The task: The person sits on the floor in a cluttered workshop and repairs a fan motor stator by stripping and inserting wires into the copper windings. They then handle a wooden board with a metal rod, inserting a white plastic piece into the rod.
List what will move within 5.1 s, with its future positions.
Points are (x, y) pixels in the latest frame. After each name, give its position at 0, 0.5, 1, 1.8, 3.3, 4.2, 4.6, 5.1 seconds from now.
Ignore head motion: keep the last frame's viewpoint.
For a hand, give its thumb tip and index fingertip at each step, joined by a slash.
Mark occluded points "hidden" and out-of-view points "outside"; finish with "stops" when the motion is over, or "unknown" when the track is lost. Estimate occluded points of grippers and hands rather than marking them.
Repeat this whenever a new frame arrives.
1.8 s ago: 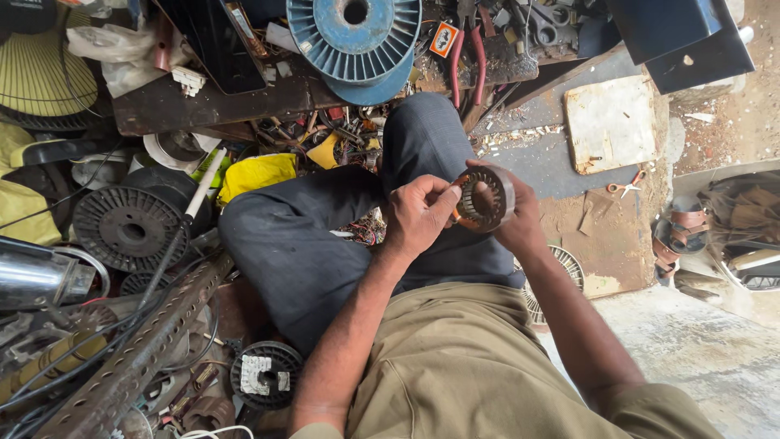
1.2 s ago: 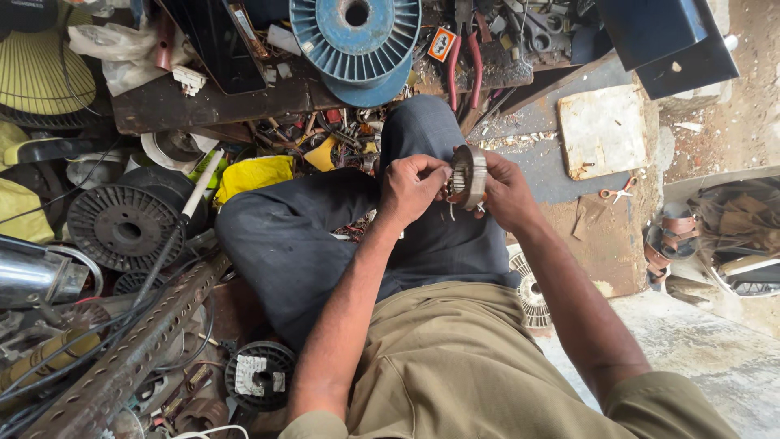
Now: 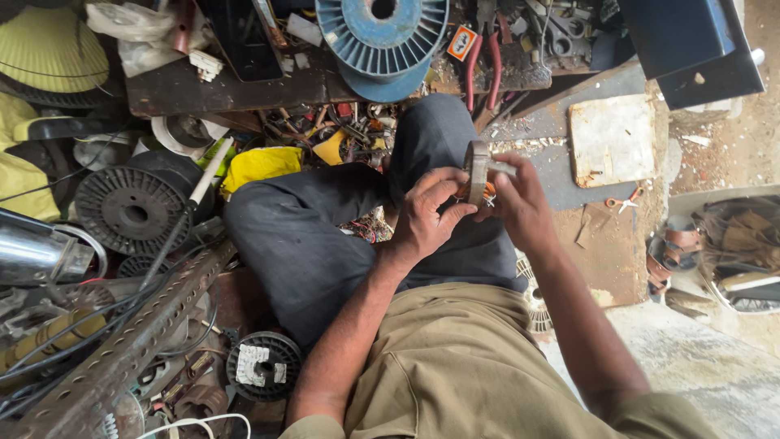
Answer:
fan motor stator with copper windings: (477, 178) (461, 166) (457, 172) (452, 111) outside outside outside (684, 146)
left hand: (475, 209)/(465, 187) (463, 200)/(452, 178) (435, 189)/(437, 164) (457, 147)/(436, 95) outside (391, 1)/outside outside (630, 193)/(679, 167)
right hand: (494, 182)/(490, 160) (478, 186)/(474, 173) (482, 188)/(473, 172) (465, 144)/(463, 121) outside outside (421, 0)/outside (648, 190)/(674, 182)

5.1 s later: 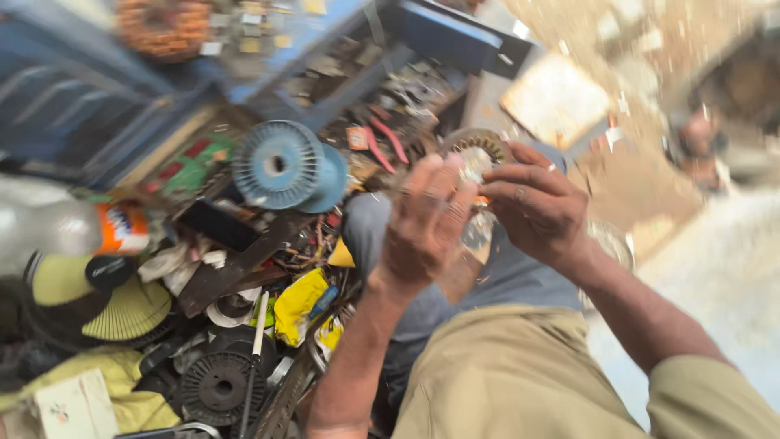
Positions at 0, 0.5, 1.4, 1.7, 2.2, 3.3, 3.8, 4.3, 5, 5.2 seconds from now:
fan motor stator with copper windings: (474, 165) (682, 161) (660, 143) (627, 150) (534, 128) (530, 139) (525, 138) (587, 134) (508, 226) (494, 200)
square wooden board with metal rods: (555, 100) (555, 100) (555, 100) (555, 100) (555, 100) (555, 100) (470, 155) (548, 116) (631, 73) (613, 70)
left hand: (469, 210)/(472, 183) (655, 196)/(676, 171) (646, 175)/(651, 154) (621, 181)/(628, 161) (528, 169)/(526, 147) (528, 160)/(529, 146) (524, 159)/(523, 145) (582, 167)/(577, 150) (508, 285)/(491, 250) (502, 257)/(481, 229)
right hand: (484, 199)/(485, 189) (671, 193)/(695, 170) (647, 176)/(661, 162) (618, 183)/(628, 167) (540, 165)/(542, 142) (504, 154)/(517, 157) (508, 151)/(510, 148) (565, 161)/(569, 150) (722, 148)/(718, 92) (755, 152)/(740, 87)

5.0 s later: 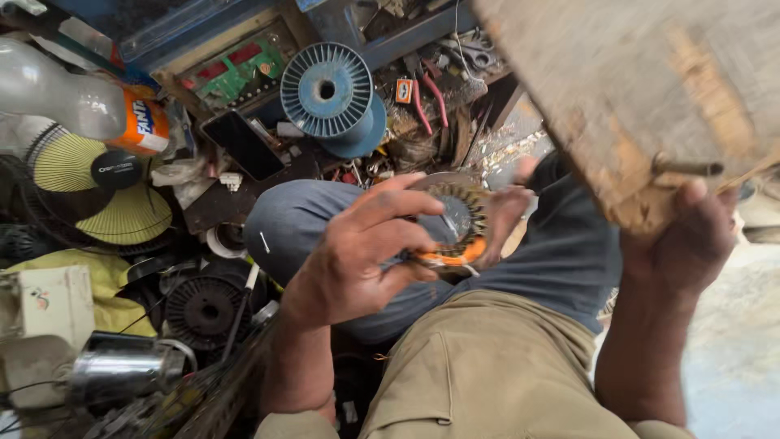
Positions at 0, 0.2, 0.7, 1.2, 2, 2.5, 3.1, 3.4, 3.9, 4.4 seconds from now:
fan motor stator with copper windings: (450, 226) (444, 197) (353, 24) hidden hidden hidden hidden hidden hidden hidden
square wooden board with metal rods: (646, 91) (638, 80) (689, 75) (561, 125) (359, 243) (276, 304) (379, 247) (371, 250) (379, 257) (379, 257)
left hand: (437, 282)/(424, 245) (440, 254)/(422, 222) (370, 51)/(347, 36) (338, 61)/(313, 42) (240, 239)/(264, 210) (175, 408)/(178, 339) (285, 303)/(296, 269) (286, 297)/(287, 281) unknown
right hand: (689, 194)/(708, 135) (718, 206)/(730, 135) (763, 226)/(771, 183) (626, 253)/(629, 205) (509, 276)/(480, 244) (418, 375)/(399, 351) (444, 358)/(440, 345) (437, 301)/(435, 279) (385, 309)/(382, 288) (359, 306)/(357, 283)

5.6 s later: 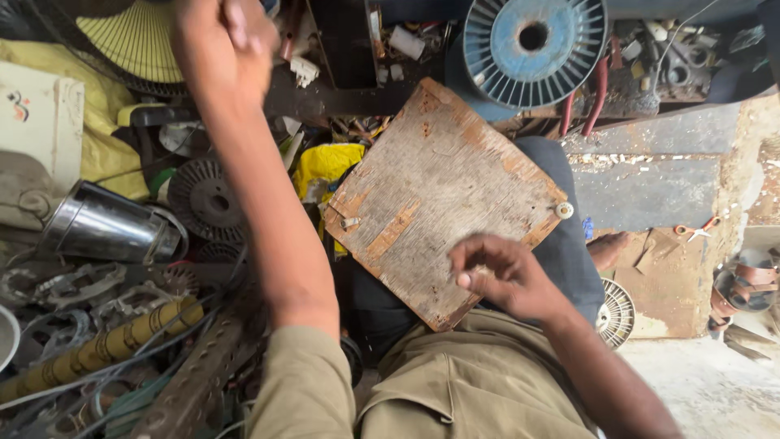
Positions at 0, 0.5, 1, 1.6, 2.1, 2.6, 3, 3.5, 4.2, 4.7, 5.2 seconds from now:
black smartphone: (346, 43) (346, 43) (346, 43) (364, 91) (369, 109) (384, 75) (483, 267) (650, 127) (649, 4) hidden hidden
thin copper wire: hidden hidden (448, 118) (339, 107) (330, 112) (320, 117) (311, 123) (342, 145) (340, 235) (339, 317) (392, 342)
right hand: (459, 280)/(451, 256) (422, 260)/(411, 251) (463, 185)/(440, 181) (358, 119)/(397, 59) (350, 98)/(370, 61) (416, 42)/(414, 44) (469, 244)/(465, 242) (646, 189)/(644, 165) outside unknown

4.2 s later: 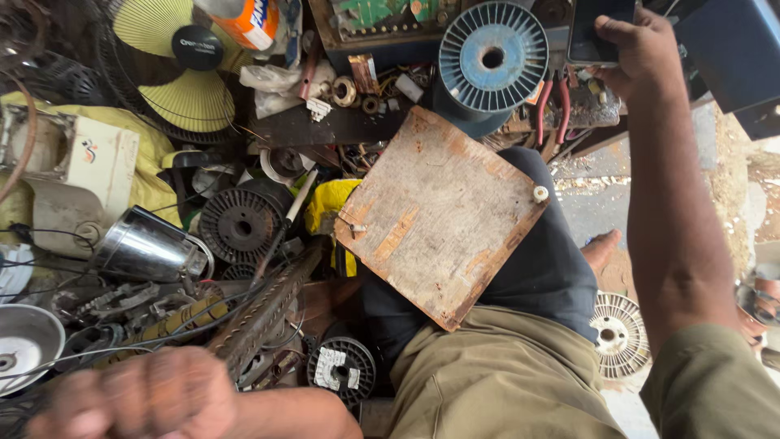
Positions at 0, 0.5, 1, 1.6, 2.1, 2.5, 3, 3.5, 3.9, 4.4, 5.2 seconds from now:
thin copper wire: (333, 224) (332, 292) (367, 283) (401, 267) (422, 257) (436, 251) (448, 254) (470, 283) (468, 273) (466, 283) (465, 267)
left hand: (35, 418)/(95, 426) (194, 304)/(229, 310) (260, 245)/(292, 255) (41, 213)/(62, 183) (438, 320)/(418, 264) (335, 272)/(328, 271) (390, 267)/(385, 268) (472, 290)/(463, 278) (464, 289)/(458, 281) (473, 287)/(468, 274) (466, 281)/(460, 259)

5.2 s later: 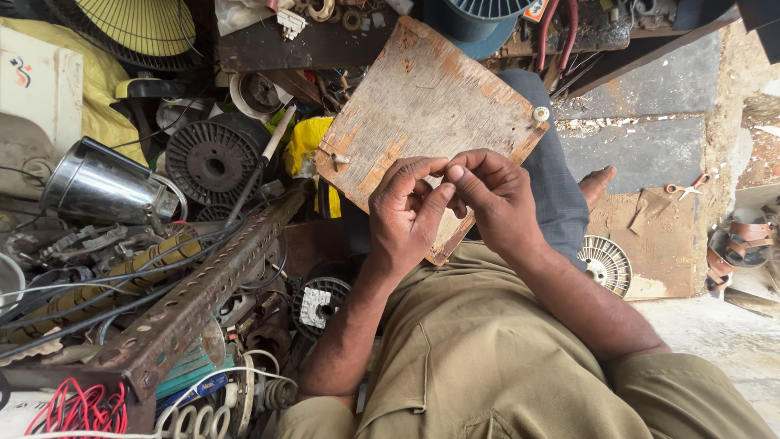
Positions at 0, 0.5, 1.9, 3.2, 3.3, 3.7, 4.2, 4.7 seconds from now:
square wooden board with metal rods: (427, 132) (427, 132) (427, 132) (426, 154) (422, 152) (427, 151) (418, 150) (416, 154)
thin copper wire: (446, 173) (439, 180) hidden hidden hidden hidden (333, 148) (408, 118)
left hand: (447, 187)/(442, 163) (434, 179)/(434, 180) (424, 190)/(420, 189) (303, 159)/(304, 157) (306, 157)/(306, 158) (312, 156)/(312, 153) (298, 158)/(301, 154) (290, 158)/(291, 157)
right hand: (457, 173)/(450, 175) (447, 187)/(457, 157) (427, 247)/(395, 180) (347, 101)/(334, 78) (347, 102)/(337, 84) (351, 97)/(339, 78) (416, 105)/(415, 99) (477, 114)/(473, 111)

